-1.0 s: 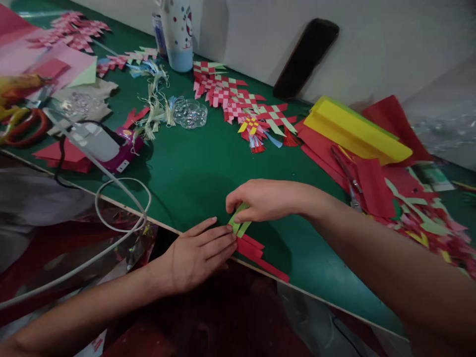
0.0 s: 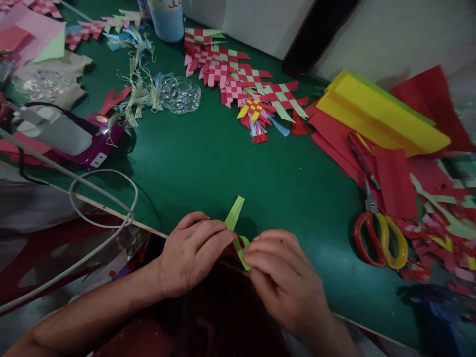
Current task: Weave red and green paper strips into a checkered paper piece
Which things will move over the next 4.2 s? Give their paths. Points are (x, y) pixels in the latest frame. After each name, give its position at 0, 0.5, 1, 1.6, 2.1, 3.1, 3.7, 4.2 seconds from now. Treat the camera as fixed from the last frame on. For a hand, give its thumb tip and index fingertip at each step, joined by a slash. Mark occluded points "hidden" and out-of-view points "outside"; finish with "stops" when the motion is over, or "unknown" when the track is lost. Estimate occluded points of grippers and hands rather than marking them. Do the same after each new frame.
left hand: (224, 242)/(235, 238) (226, 242)/(232, 245) (227, 243)/(234, 245) (226, 240)/(233, 244) (225, 238)/(236, 243) (226, 242)/(251, 237) (231, 243)/(234, 236) (225, 244)/(236, 243)
right hand: (253, 258)/(244, 262) (275, 229)/(251, 219) (256, 247)/(239, 250) (256, 245)/(251, 250) (258, 233)/(252, 231) (246, 211)/(241, 210) (248, 215)/(239, 213) (238, 213)/(232, 211)

